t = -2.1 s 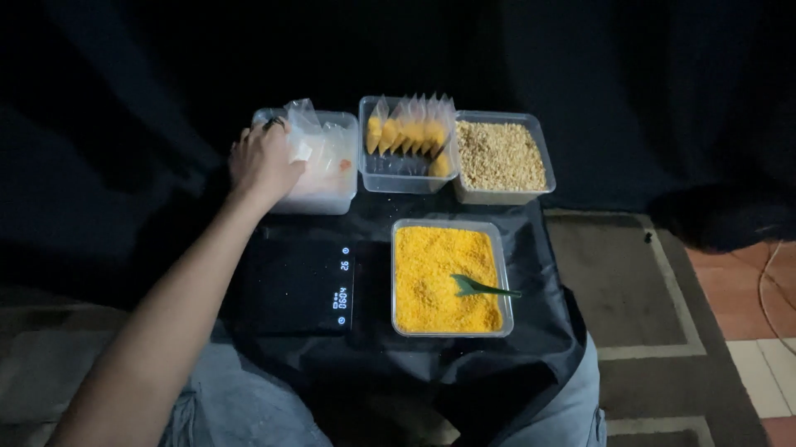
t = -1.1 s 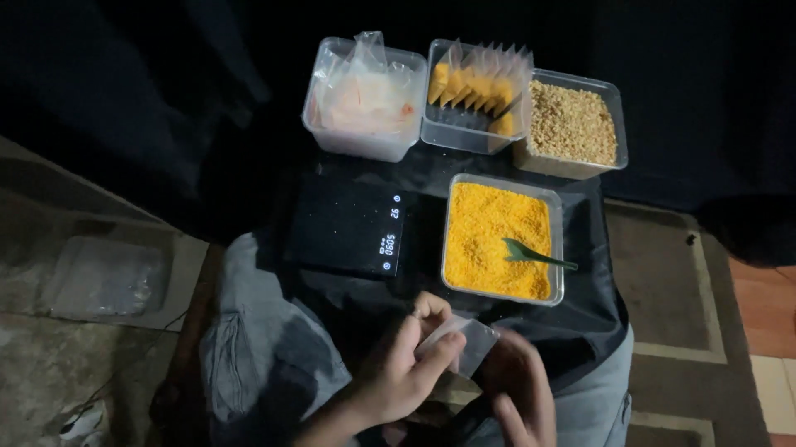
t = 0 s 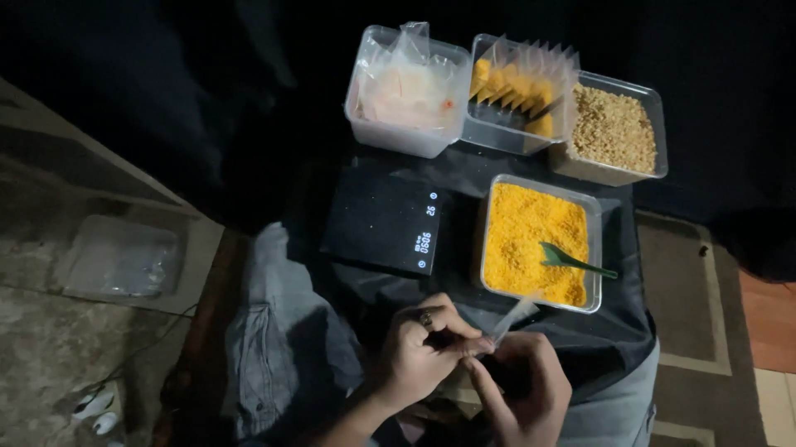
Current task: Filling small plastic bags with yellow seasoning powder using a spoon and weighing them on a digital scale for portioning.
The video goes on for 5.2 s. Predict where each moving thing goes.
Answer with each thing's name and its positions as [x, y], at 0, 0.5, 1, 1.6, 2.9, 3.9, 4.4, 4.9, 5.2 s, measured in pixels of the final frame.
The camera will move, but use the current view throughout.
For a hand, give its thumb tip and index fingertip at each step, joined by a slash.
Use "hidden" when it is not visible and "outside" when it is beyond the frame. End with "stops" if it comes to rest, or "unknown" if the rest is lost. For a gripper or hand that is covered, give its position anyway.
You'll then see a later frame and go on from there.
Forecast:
small clear plastic bag: [500, 329] [469, 309] [490, 309] [489, 328] [478, 359] [489, 349] [505, 355] [506, 384] [501, 393]
left hand: [491, 342]/[475, 338] [486, 355]/[483, 360] [498, 347]/[499, 345] [481, 348]/[471, 363] [492, 367]/[482, 329] [501, 368]/[494, 317] [478, 338]/[465, 343] [501, 380]/[502, 368] [502, 404]/[502, 382]
right hand: [472, 360]/[494, 358] [499, 354]/[497, 354] [494, 349]/[498, 336] [498, 357]/[494, 351] [517, 365]/[511, 352] [495, 370]/[496, 365] [549, 364]/[546, 369] [516, 412]/[505, 395] [528, 423]/[500, 394]

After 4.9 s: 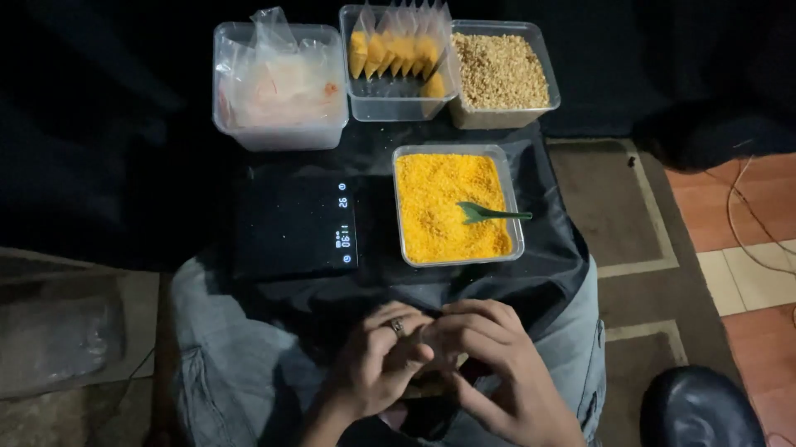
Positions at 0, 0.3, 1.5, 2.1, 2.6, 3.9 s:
small clear plastic bag: [435, 346] [438, 355] [391, 330] [396, 325] [389, 323] [445, 241]
green plastic spoon: [491, 214] [491, 214] [469, 208] [445, 170] [483, 213] [500, 226]
left hand: [426, 345]/[438, 330] [441, 365]/[447, 342] [408, 337]/[405, 314] [410, 335]/[411, 304] [404, 327]/[402, 297] [482, 256]/[460, 213]
right hand: [443, 372]/[436, 357] [456, 379]/[433, 358] [496, 218]/[497, 214] [444, 182]/[431, 167] [499, 216]/[485, 209] [523, 223]/[509, 222]

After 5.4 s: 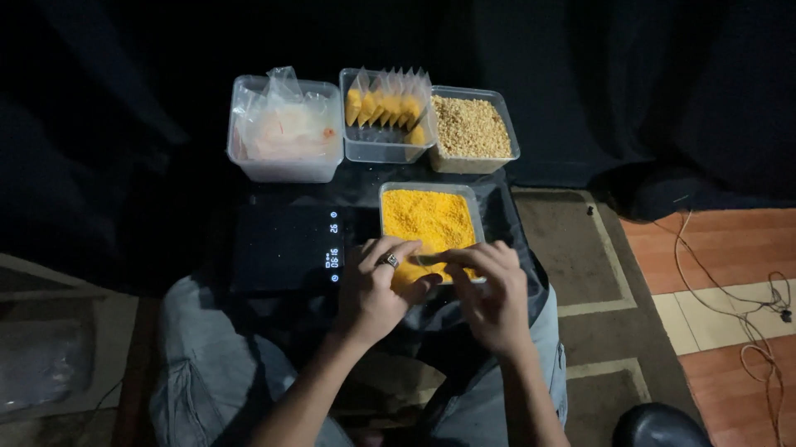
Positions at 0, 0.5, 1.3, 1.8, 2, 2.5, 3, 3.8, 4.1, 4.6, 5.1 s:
small clear plastic bag: [412, 272] [401, 258] [422, 265] [426, 265] [412, 261] [404, 263] [421, 268] [405, 258] [407, 261] [432, 253] [421, 252]
green plastic spoon: [438, 258] [453, 255] [488, 259] [475, 257] [491, 253] [480, 256] [486, 255] [449, 246] [469, 250] [495, 234] [486, 237]
left hand: [435, 278]/[419, 245] [419, 265]/[402, 234] [436, 277]/[422, 247] [443, 278]/[427, 243] [432, 271]/[416, 239] [432, 267]/[410, 240] [447, 278]/[428, 245] [432, 268]/[407, 236] [439, 254]/[415, 227] [456, 262]/[436, 231] [447, 263]/[428, 229]
right hand: [457, 266]/[445, 260] [460, 256]/[454, 249] [496, 249]/[483, 249] [495, 257]/[480, 252] [507, 248]/[495, 245] [491, 248]/[480, 248] [496, 247]/[482, 246] [460, 238]/[452, 244] [492, 238]/[469, 245] [528, 223]/[496, 229] [507, 228]/[489, 234]

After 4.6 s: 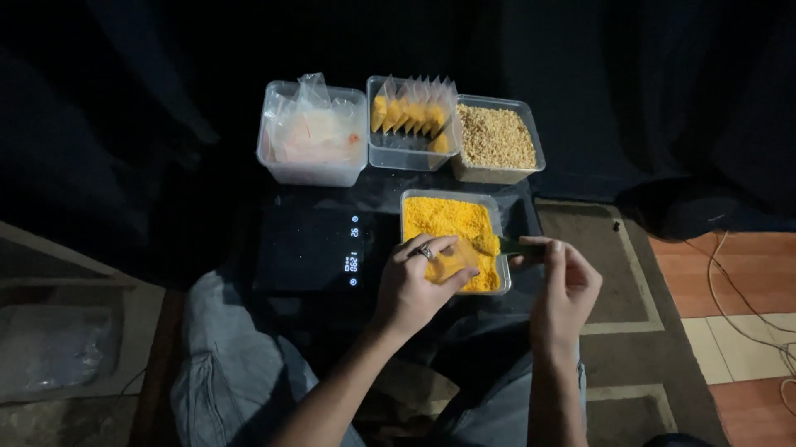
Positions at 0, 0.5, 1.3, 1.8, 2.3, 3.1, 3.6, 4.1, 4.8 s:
small clear plastic bag: [451, 261] [440, 259] [444, 263] [440, 261] stops
green plastic spoon: [517, 246] [508, 248] [520, 249] [514, 253] [499, 260] [477, 259] [510, 251] [476, 257] [488, 260]
right hand: [553, 236]/[519, 241] [530, 240]/[511, 245] [559, 240]/[528, 246] [537, 257]/[524, 251] [520, 255]/[502, 253] [486, 257]/[479, 257] [537, 243]/[515, 240] [504, 257]/[487, 253] [500, 255]/[488, 255]

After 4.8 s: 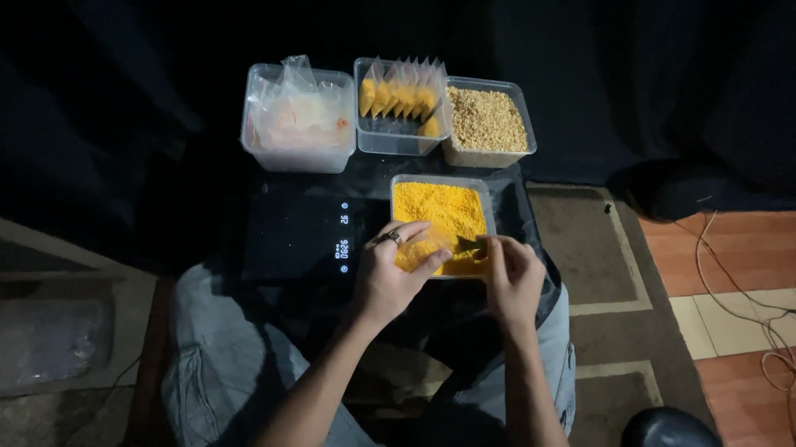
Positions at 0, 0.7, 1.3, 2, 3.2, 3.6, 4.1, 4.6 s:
small clear plastic bag: [423, 250] [431, 251] [435, 239] [421, 243] [461, 250] [459, 253] [466, 257] [466, 254]
green plastic spoon: [475, 245] [498, 236] [507, 230] [472, 247] hidden hidden [477, 241] [477, 241]
left hand: [446, 255]/[428, 226] [456, 261]/[437, 229] [449, 253]/[434, 217] [447, 250]/[422, 212] [435, 261]/[445, 231] [433, 263]/[450, 226] [446, 267]/[452, 225] [454, 267]/[450, 221]
right hand: [487, 240]/[475, 240] [528, 229]/[504, 228] [537, 228]/[517, 228] [454, 264]/[477, 239] [456, 254]/[475, 233] [445, 259]/[455, 246] [452, 264]/[461, 248] [458, 265]/[465, 244]

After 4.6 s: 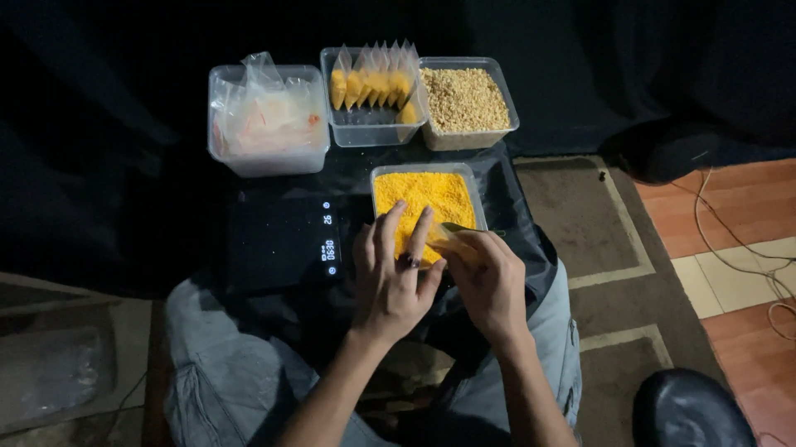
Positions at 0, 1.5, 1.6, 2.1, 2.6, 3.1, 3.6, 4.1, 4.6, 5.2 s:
left hand: [444, 259]/[434, 212] [445, 263]/[441, 217] [447, 264]/[443, 218] [451, 265]/[439, 217] [438, 261]/[415, 246] [441, 258]/[428, 259] [434, 256]/[430, 259] [439, 258]/[431, 257] [442, 258]/[430, 258] [443, 259]/[427, 262]
right hand: [449, 256]/[453, 234] [454, 263]/[452, 239] [453, 262]/[452, 241] [456, 262]/[460, 244] [458, 258]/[469, 248] [434, 265]/[447, 259] [459, 256]/[456, 252] [461, 253]/[457, 253] [459, 251]/[455, 252] [453, 250]/[453, 252]

